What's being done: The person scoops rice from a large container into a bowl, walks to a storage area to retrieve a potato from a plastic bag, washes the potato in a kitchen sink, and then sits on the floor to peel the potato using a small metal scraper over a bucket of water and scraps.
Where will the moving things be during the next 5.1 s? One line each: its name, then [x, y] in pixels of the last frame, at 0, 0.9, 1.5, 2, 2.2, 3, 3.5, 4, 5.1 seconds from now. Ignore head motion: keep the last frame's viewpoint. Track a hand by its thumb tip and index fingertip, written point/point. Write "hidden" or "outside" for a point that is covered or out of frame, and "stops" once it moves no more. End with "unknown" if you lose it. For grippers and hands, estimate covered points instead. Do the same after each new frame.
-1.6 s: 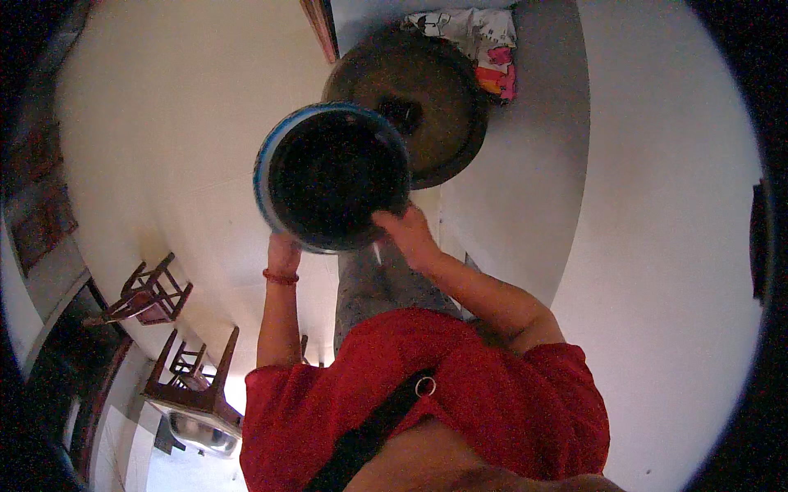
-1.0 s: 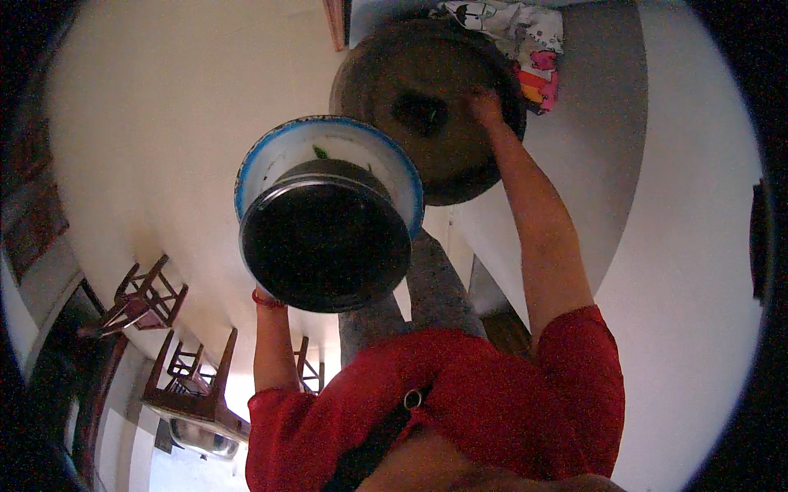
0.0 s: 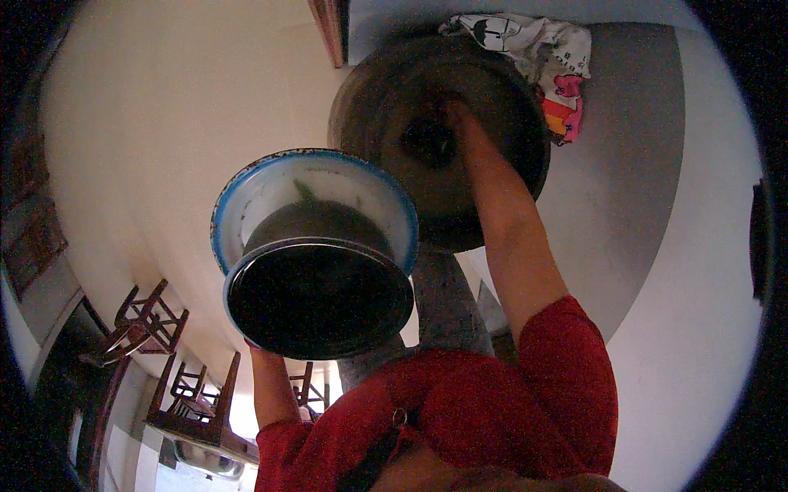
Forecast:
black inner cooking pot: hidden [325, 274] [335, 244] [337, 228] [336, 233] [305, 280] [313, 280] [313, 248] [318, 228]
white enamel basin with blue rim: hidden [318, 227] [320, 224] [323, 222] [322, 221] [300, 220] [310, 231] [307, 223] [305, 223]
clear plastic measuring cup: hidden [455, 83] [495, 149] [338, 334] [350, 338] [458, 123] [478, 105] [466, 107] [401, 248]
right hand: [440, 109]/[444, 100] [453, 105]/[457, 97] [499, 195]/[501, 181] [382, 322]/[381, 339] [398, 319]/[392, 332] [469, 106]/[471, 105] [478, 119]/[481, 118] [468, 140]/[474, 135] [450, 259]/[441, 277]

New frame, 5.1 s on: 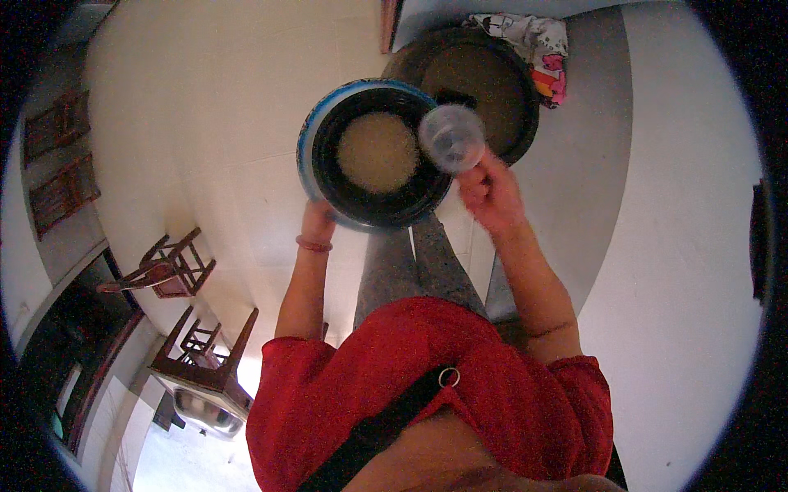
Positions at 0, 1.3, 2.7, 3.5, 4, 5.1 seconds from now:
black inner cooking pot: [379, 156] [464, 150] [504, 215] [390, 404] [386, 425] [332, 446]
white enamel basin with blue rim: [369, 151] [440, 130] [601, 251] hidden hidden hidden
left hand: [325, 192]/[332, 178] [373, 164]/[380, 151] [399, 77]/[406, 88] [437, 286]/[439, 279] [465, 336]/[467, 334] [415, 418]/[417, 414]
right hand: [482, 148]/[476, 158] [501, 174]/[509, 161] [484, 252]/[485, 246] [366, 404]/[369, 402] [368, 425]/[368, 425] [331, 446]/[329, 444]

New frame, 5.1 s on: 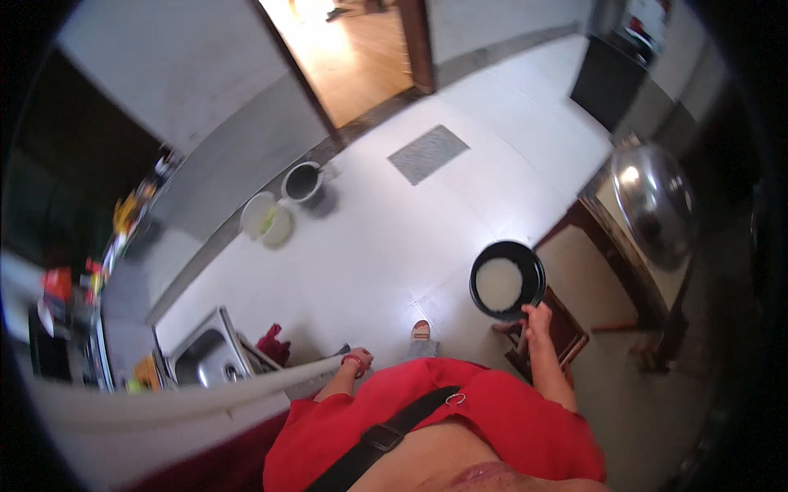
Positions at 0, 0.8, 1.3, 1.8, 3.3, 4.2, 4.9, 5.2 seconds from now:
black inner cooking pot: [507, 280] [604, 209] [607, 203] [603, 186] hidden hidden hidden hidden
left hand: [370, 359]/[370, 360] [398, 267]/[395, 269] [411, 247]/[408, 250] [403, 212]/[399, 210] [553, 396]/[558, 395] outside outside outside
right hand: [523, 307]/[525, 299] [604, 229]/[602, 235] [612, 223]/[608, 233] [508, 299]/[506, 302] outside [389, 457]/[387, 450] outside outside

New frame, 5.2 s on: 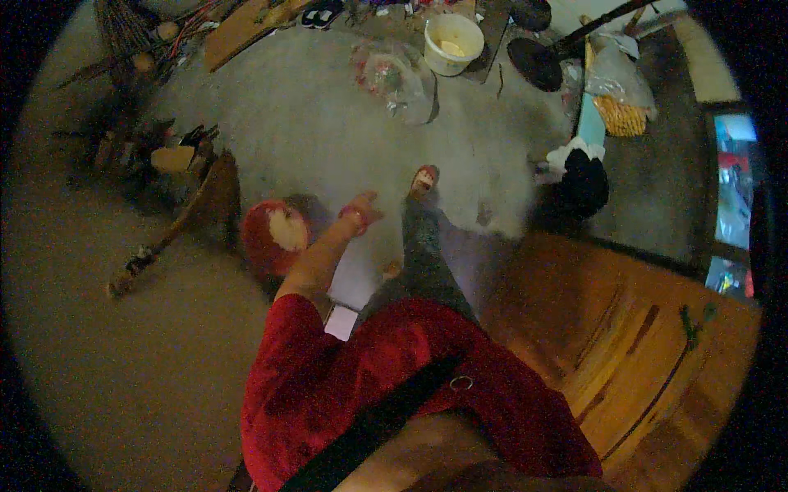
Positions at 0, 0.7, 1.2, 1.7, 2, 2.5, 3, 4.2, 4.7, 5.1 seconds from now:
clear plastic bag with red and green print: [394, 80] [390, 77] [379, 56] [366, 61] [368, 58] [374, 77] [359, 65] [355, 48] stops
reddish-brown potato: hidden hidden hidden hidden hidden hidden hidden [476, 92] [469, 194] [473, 259]
left hand: [383, 213]/[373, 193] [386, 102]/[364, 92] [351, 43]/[355, 43] [333, 24]/[342, 27] [333, 19]/[341, 22] [347, 37]/[349, 42] [353, 89]/[356, 94] [382, 76]/[388, 63] [438, 199]/[478, 191] [452, 259]/[486, 262]
right hand: [482, 301]/[480, 305] [429, 145]/[429, 153] [403, 41]/[408, 37] [376, 67]/[375, 60] [390, 66]/[392, 60] [390, 81]/[398, 73] [382, 111]/[393, 108] [502, 107]/[475, 87] [480, 194]/[491, 204] [499, 277]/[483, 278]

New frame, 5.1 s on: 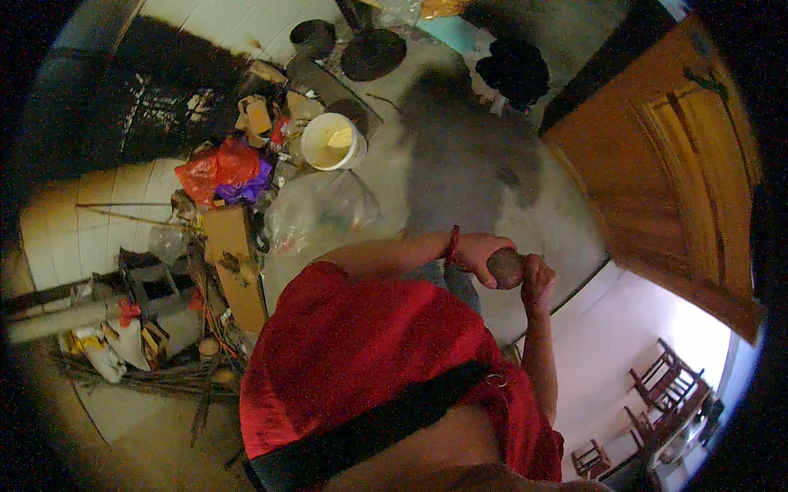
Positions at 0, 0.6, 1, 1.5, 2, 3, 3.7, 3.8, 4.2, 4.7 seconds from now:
reddish-brown potato: [505, 267] [459, 142] [446, 155] [563, 226] [621, 257] [678, 338] [722, 314] [727, 303] [743, 276] [742, 249]
left hand: [491, 289]/[515, 256] [460, 153]/[471, 141] [449, 161]/[463, 151] [575, 208]/[571, 231] [632, 253]/[625, 263] [682, 339]/[677, 341] [728, 311]/[722, 315] [733, 298]/[727, 302] [748, 271]/[743, 272] [745, 244]/[740, 244]
right hand: [527, 259]/[524, 263] [495, 190]/[486, 189] [447, 203]/[449, 189] [556, 262]/[550, 262] [671, 353]/[666, 343] unknown

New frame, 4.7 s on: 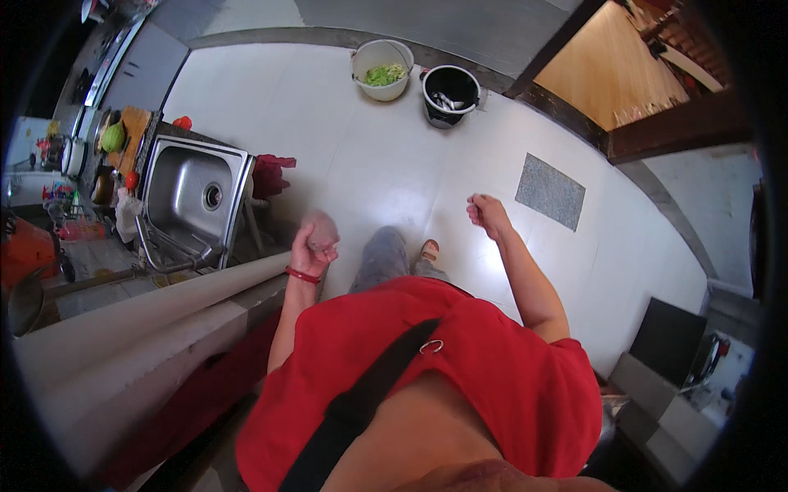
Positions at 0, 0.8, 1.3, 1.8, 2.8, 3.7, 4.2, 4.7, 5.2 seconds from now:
reddish-brown potato: [320, 232] [264, 139] [256, 110] [213, 172] [200, 172] [190, 199] [171, 212] stops
white dishcloth: [127, 214] [127, 214] [127, 214] [127, 214] [141, 235] [140, 246] stops
left hand: [308, 224]/[325, 222] [248, 133]/[269, 134] [243, 110]/[255, 115] [208, 171]/[214, 173] [194, 172]/[203, 177] [187, 195]/[192, 200] [166, 209]/[171, 216] [171, 228]/[167, 219] [169, 224]/[176, 223]
right hand: [475, 195]/[470, 201] [475, 78]/[474, 82] [439, 87]/[441, 87] [243, 92]/[246, 93] [129, 241]/[131, 245] [128, 221]/[129, 221] [125, 220]/[124, 222] [160, 209]/[160, 216] [165, 227]/[171, 225]

